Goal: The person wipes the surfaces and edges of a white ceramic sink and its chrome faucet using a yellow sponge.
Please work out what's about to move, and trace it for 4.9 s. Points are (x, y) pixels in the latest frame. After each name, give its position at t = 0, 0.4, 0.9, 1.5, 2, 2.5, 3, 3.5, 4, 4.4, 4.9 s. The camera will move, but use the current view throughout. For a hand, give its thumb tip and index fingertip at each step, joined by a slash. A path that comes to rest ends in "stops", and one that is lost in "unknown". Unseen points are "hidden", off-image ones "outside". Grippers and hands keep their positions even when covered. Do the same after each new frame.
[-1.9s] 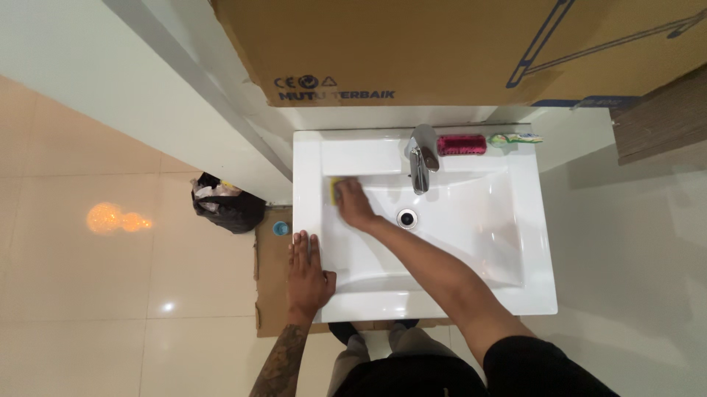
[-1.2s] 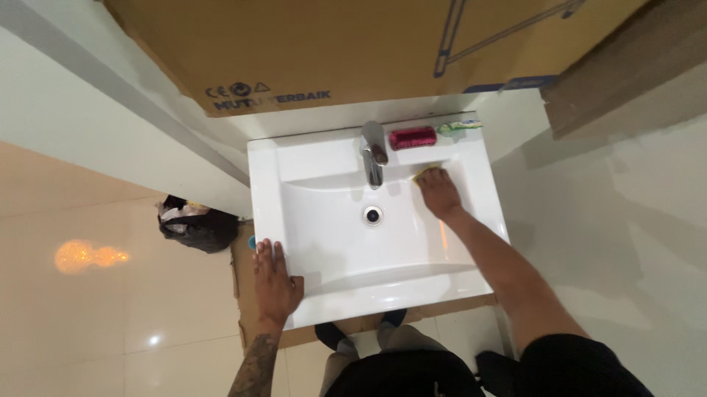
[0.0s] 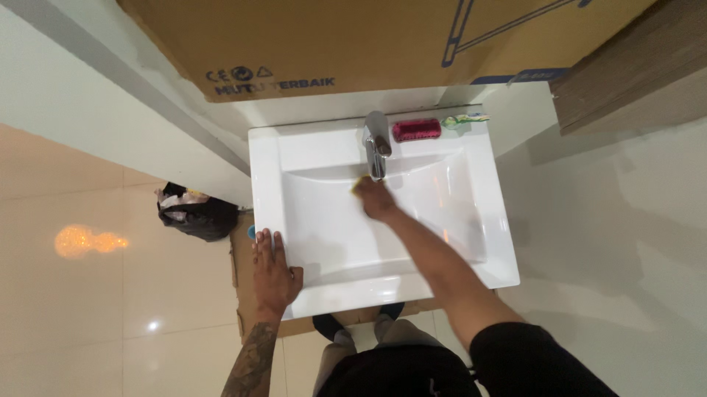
yellow sponge: (360, 186) (467, 181) (487, 180) (478, 168) (486, 273) (347, 291) (488, 253) (367, 111) (361, 145) (376, 116) (361, 149)
right hand: (367, 198)/(355, 193) (459, 204)/(458, 196) (483, 196)/(485, 189) (477, 177)/(479, 175) (482, 281)/(487, 276) (352, 303)/(354, 296) (490, 262)/(497, 263) (372, 106)/(377, 106) (377, 147)/(375, 146) (388, 116)/(389, 116) (377, 150)/(376, 150)

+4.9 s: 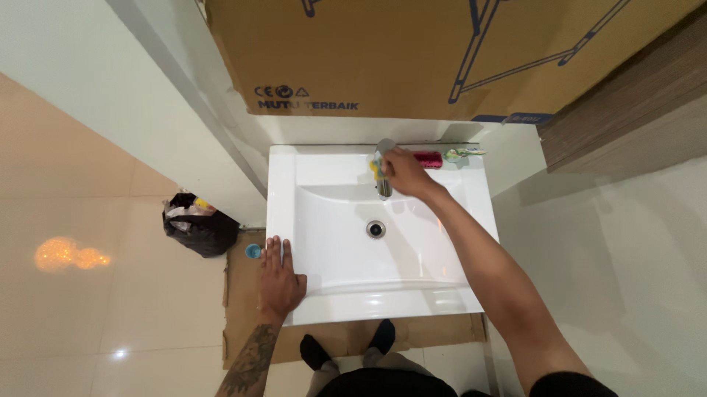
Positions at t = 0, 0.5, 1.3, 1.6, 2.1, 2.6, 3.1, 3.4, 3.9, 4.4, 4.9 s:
yellow sponge: (376, 168) (380, 141) (374, 146) (383, 177) (377, 171) (373, 176) (373, 181) (372, 180) (377, 188) (380, 184) (383, 181)
left hand: (297, 273)/(282, 242) (297, 271)/(283, 240) (295, 271)/(283, 239) (295, 273)/(284, 241) (297, 272)/(284, 240) (357, 190)/(372, 161) (372, 174)/(389, 156) stops
right hand: (390, 170)/(390, 169) (389, 138)/(389, 137) (385, 148)/(383, 147) (395, 181)/(396, 181) (387, 174)/(390, 170) (394, 171)/(386, 170) (393, 174)/(382, 171) (393, 171)/(382, 168) (397, 175)/(388, 175) (379, 179)/(383, 166) (385, 200)/(390, 179)

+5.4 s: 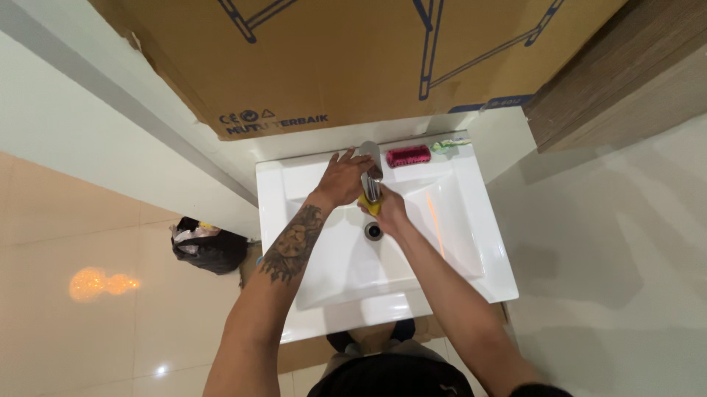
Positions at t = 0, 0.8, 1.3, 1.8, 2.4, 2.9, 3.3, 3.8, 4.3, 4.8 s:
yellow sponge: (370, 205) (369, 135) (370, 153) (371, 159) (341, 176) (336, 168) (272, 174) (329, 166) (341, 199) (395, 168)
left hand: (356, 184)/(371, 160) (353, 186)/(371, 160) (299, 259)/(301, 223) (294, 265)/(281, 244) (291, 263)/(277, 243) (293, 264)/(280, 242) (292, 265)/(279, 243) (292, 267)/(280, 244) (288, 264)/(276, 242) (288, 263)/(276, 241)
right hand: (382, 188)/(368, 188) (377, 137)/(371, 133) (373, 170)/(364, 160) (377, 169)/(369, 163) (333, 195)/(336, 177) (316, 188)/(329, 165) (255, 205)/(261, 176) (312, 182)/(321, 164) (347, 216)/(337, 204) (396, 180)/(393, 173)

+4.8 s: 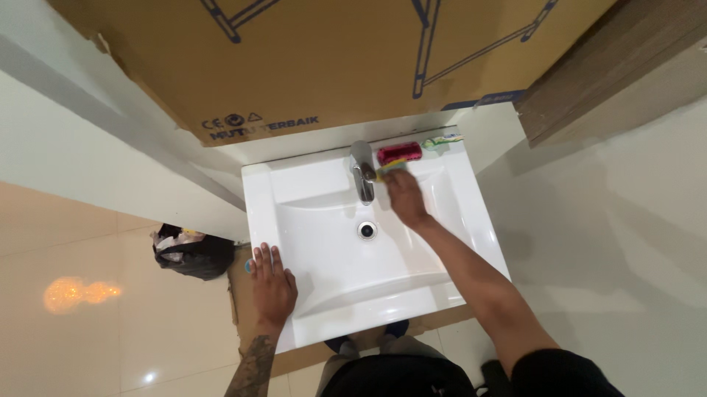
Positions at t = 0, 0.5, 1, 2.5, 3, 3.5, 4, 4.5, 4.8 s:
yellow sponge: (391, 169) (417, 173) (454, 156) (502, 292) (412, 311) (468, 294) (445, 201) (435, 234) (420, 205)
right hand: (393, 181)/(390, 174) (420, 193)/(413, 179) (446, 174)/(449, 161) (486, 314)/(493, 293) (398, 342)/(404, 313) (460, 324)/(465, 298) (452, 228)/(443, 209) (448, 247)/(437, 236) (432, 223)/(423, 211)

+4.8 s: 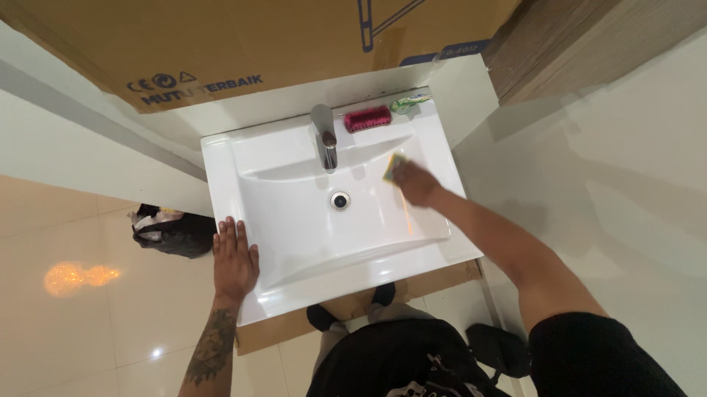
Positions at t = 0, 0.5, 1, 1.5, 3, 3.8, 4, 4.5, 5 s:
yellow sponge: (394, 169) (421, 149) (379, 243) (306, 267) (383, 156) (323, 245) (355, 210) (242, 149) (263, 179)
right hand: (406, 186)/(397, 174) (425, 175)/(421, 162) (381, 245)/(387, 244) (308, 266)/(313, 267) (380, 169)/(378, 159) (334, 253)/(332, 250) (362, 220)/(358, 213) (248, 156)/(245, 148) (264, 189)/(263, 185)

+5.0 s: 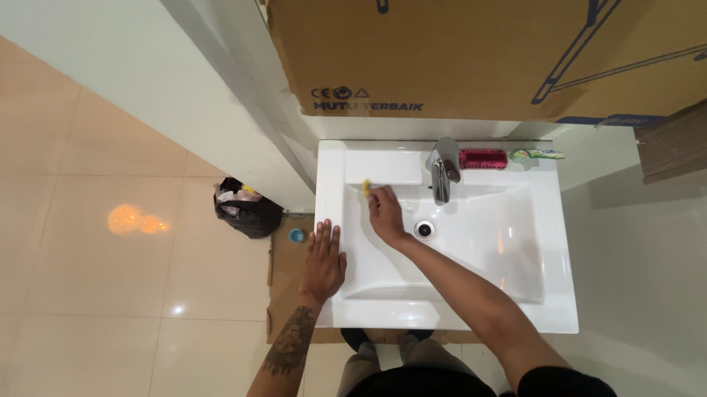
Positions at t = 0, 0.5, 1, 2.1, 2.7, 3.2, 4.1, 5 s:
yellow sponge: (367, 189) (376, 166) (400, 190) (525, 197) (550, 280) (533, 178) (528, 304) (351, 294)
left hand: (342, 253)/(336, 227) (341, 254)/(334, 228) (342, 254)/(334, 227) (343, 253)/(335, 226) (342, 251)/(334, 225) (340, 254)/(334, 227) (339, 260)/(332, 233) (363, 342)/(363, 317)
right hand: (366, 199)/(365, 195) (372, 184)/(366, 171) (400, 203)/(401, 197) (524, 214)/(522, 208) (546, 297)/(548, 289) (539, 186)/(537, 179) (522, 315)/(528, 310) (365, 296)/(357, 296)

